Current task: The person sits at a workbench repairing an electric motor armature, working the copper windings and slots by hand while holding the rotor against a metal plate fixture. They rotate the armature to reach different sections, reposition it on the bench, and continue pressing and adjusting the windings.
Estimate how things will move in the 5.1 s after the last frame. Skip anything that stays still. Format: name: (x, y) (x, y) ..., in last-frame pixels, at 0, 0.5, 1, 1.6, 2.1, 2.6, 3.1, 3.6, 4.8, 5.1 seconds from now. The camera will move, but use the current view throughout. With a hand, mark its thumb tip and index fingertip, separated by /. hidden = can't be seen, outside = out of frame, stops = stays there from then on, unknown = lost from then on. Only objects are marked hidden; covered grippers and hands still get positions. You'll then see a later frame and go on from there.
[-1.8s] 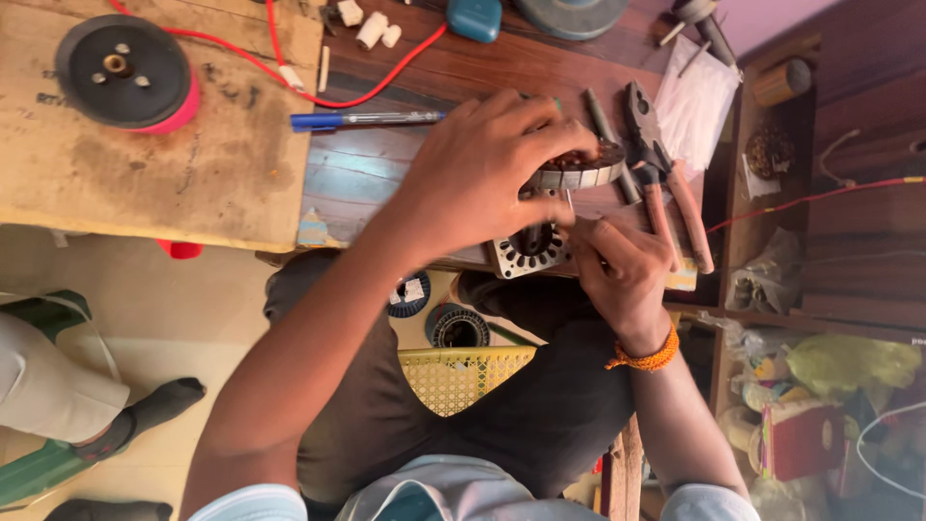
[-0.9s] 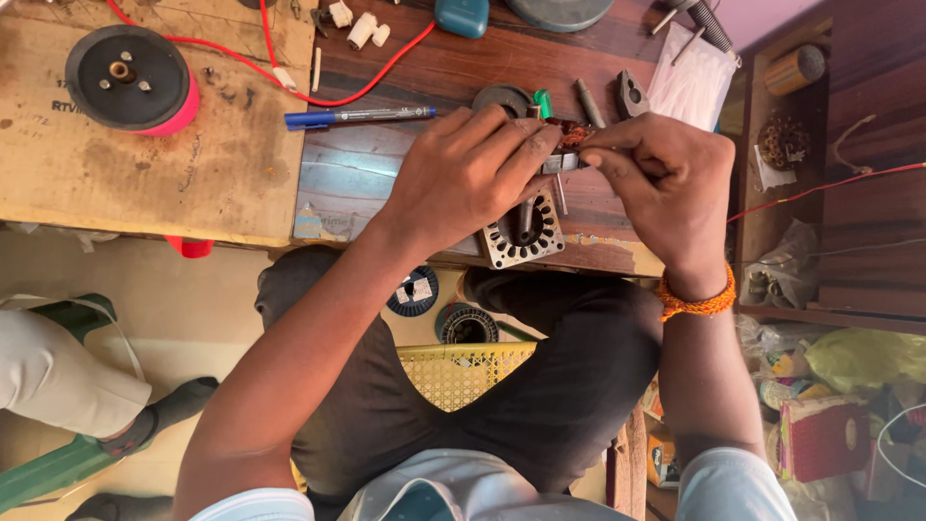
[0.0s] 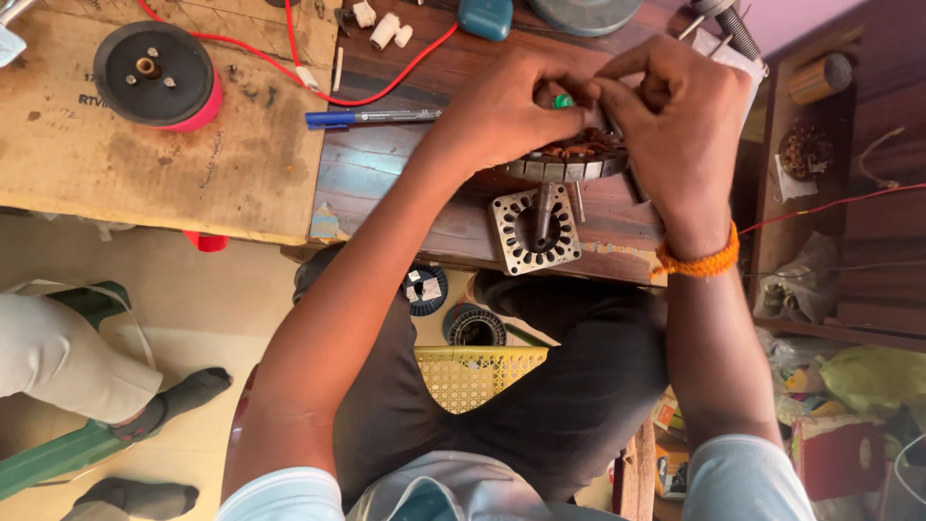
motor armature with copper windings: (566, 156) outside (581, 163) (589, 172) (584, 167) (570, 167) (565, 164) (584, 164) stops
left hand: (587, 121)/(580, 98) outside (574, 190)/(580, 145) (562, 199)/(580, 150) (560, 190)/(574, 148) (585, 136)/(604, 117) (559, 154)/(573, 141) (565, 194)/(586, 139) (559, 196)/(569, 143) (560, 195)/(565, 145)
right hand: (601, 76)/(615, 76) outside (571, 223)/(567, 220) (642, 196)/(644, 195) (647, 124)/(645, 122) (613, 110)/(627, 106) (564, 214)/(572, 204) (608, 227)/(605, 219) (653, 128)/(652, 130) (625, 103)/(628, 104)

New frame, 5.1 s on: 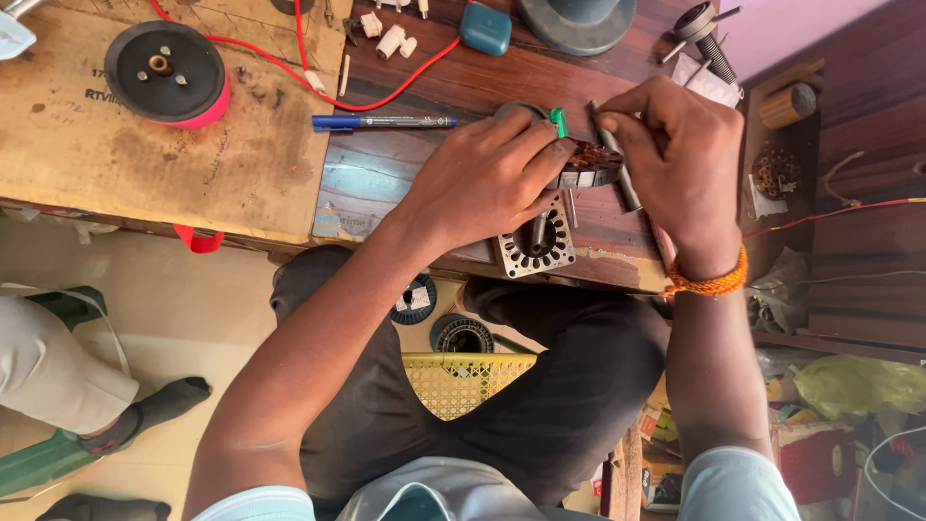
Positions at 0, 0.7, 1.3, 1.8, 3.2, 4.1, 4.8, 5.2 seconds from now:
motor armature with copper windings: (577, 165) (579, 166) (579, 166) (562, 172) (568, 168) (572, 171) (558, 169) (570, 171)
left hand: (552, 199)/(558, 151) (578, 205)/(561, 154) (569, 194)/(564, 143) (575, 145)/(590, 133) (566, 203)/(567, 144) (590, 142)/(583, 89) (555, 159)/(568, 147) (566, 214)/(576, 145)
right hand: (614, 113)/(616, 113) (590, 116)/(596, 116) (610, 91)/(618, 91) (584, 118)/(597, 113) (609, 165)/(614, 159) (595, 105)/(605, 101) (572, 198)/(584, 190) (557, 224)/(559, 216)

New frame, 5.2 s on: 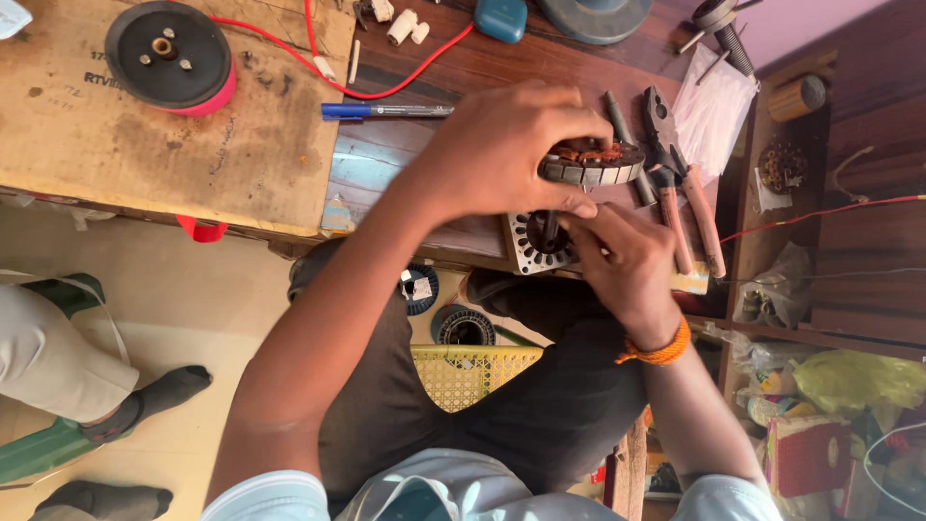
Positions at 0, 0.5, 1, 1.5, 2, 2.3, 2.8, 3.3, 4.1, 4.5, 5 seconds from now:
left hand: (580, 207)/(592, 136) (581, 190)/(585, 139) (574, 190)/(595, 135) (581, 188)/(597, 135) (586, 140)/(598, 121) (562, 150)/(580, 136) (588, 205)/(601, 151) (573, 192)/(598, 142) (610, 131)/(609, 85) (568, 149)/(584, 141) (567, 147)/(581, 135)
right hand: (568, 216)/(570, 208) (613, 237)/(607, 235) (633, 165)/(637, 165) (613, 107)/(612, 101) (609, 121)/(618, 119) (586, 182)/(602, 173) (559, 222)/(570, 220) (659, 207)/(660, 203) (614, 95)/(623, 89) (598, 191)/(609, 175) (589, 213)/(587, 211)

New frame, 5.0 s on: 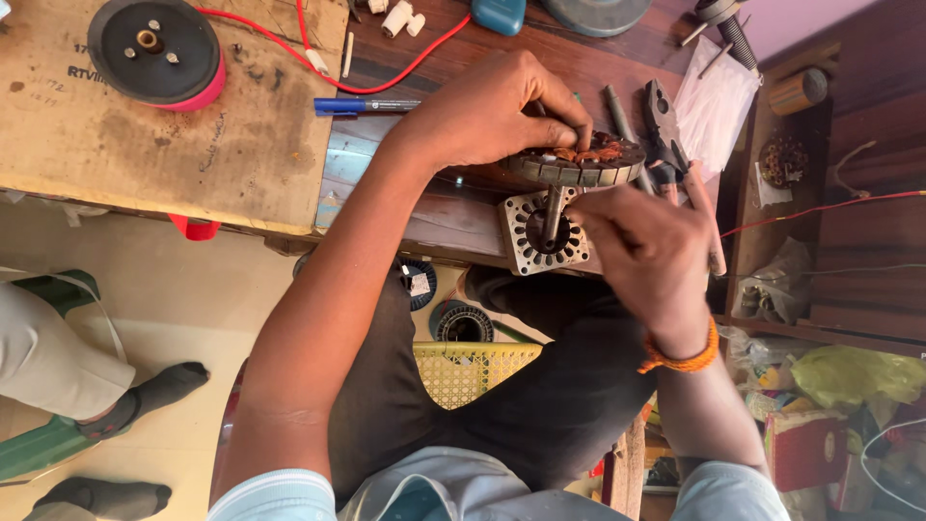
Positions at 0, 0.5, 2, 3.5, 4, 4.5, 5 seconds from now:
left hand: (567, 145)/(581, 133) (576, 194)/(582, 140) (562, 151)/(580, 140) (570, 199)/(592, 141) (568, 195)/(591, 142) (595, 131)/(601, 97) (563, 151)/(581, 138)
right hand: (589, 213)/(587, 211) (618, 219)/(617, 213) (584, 200)/(594, 185) (644, 165)/(649, 168) (655, 151)/(664, 154) (602, 99)/(622, 90) (581, 209)/(590, 190)

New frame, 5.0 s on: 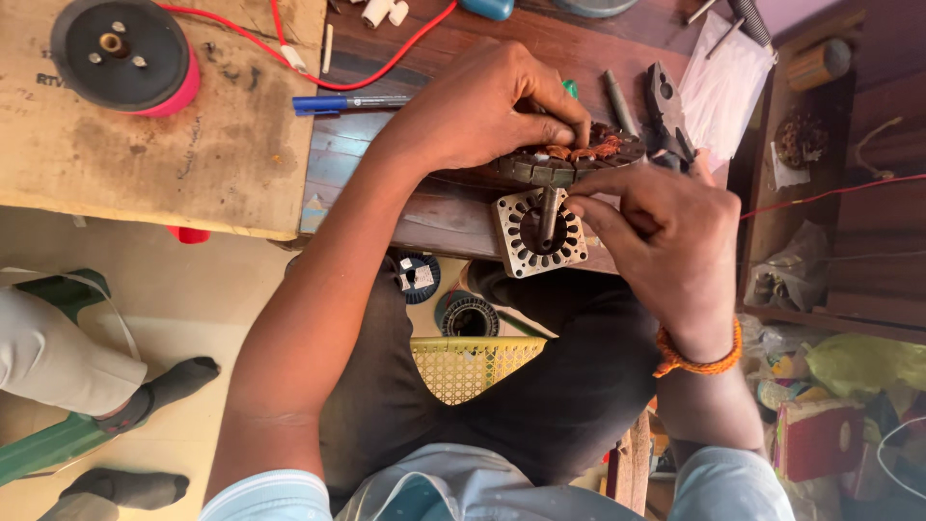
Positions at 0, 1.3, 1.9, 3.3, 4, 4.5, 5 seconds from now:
motor armature with copper windings: (570, 156) (588, 152) (563, 161) (586, 152) (585, 152) (560, 164) (570, 149)
left hand: (559, 142)/(578, 128) (570, 179)/(597, 128) (557, 131)/(573, 123) (568, 182)/(583, 130) (611, 191)/(581, 81) (561, 140)/(582, 133) (566, 131)/(587, 119)
right hand: (578, 205)/(588, 185) (634, 104)/(648, 106) (596, 155)/(611, 139) (648, 146)/(651, 154) (622, 80)/(629, 78) (594, 157)/(609, 141) (641, 163)/(642, 145)

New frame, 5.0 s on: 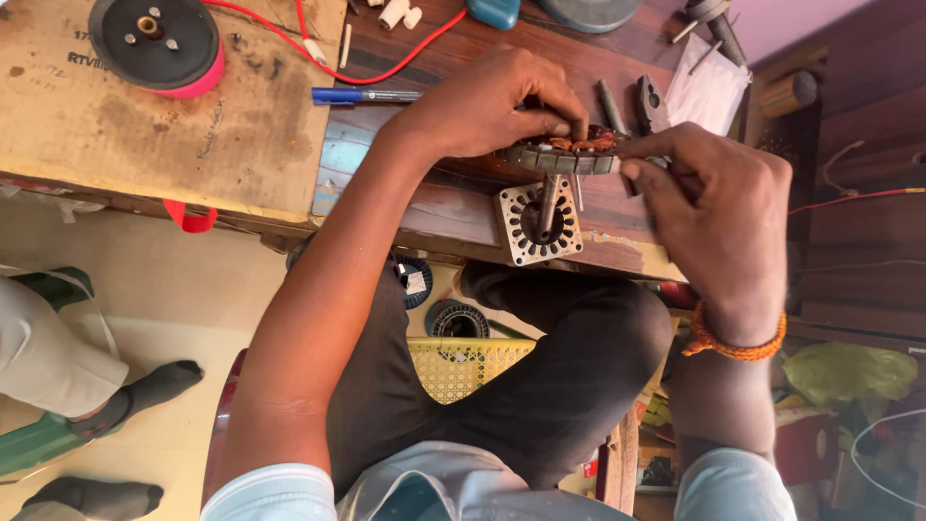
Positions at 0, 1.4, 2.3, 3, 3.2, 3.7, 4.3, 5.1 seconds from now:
motor armature with copper windings: (566, 152) (581, 155) (563, 163) (582, 156) (587, 155) (583, 154) (590, 155) (571, 160)
left hand: (562, 135)/(581, 125) (561, 182)/(577, 129) (567, 144)/(590, 129) (569, 206)/(589, 133) (570, 187)/(581, 134) (560, 196)/(583, 131) (566, 196)/(585, 134) (585, 137)/(603, 112)
right hand: (631, 162)/(633, 145) (625, 150)/(632, 153) (596, 132)/(612, 128) (569, 215)/(569, 207) (595, 217)/(598, 211) (633, 142)/(635, 149) (654, 160)/(656, 173) (608, 105)/(620, 101)

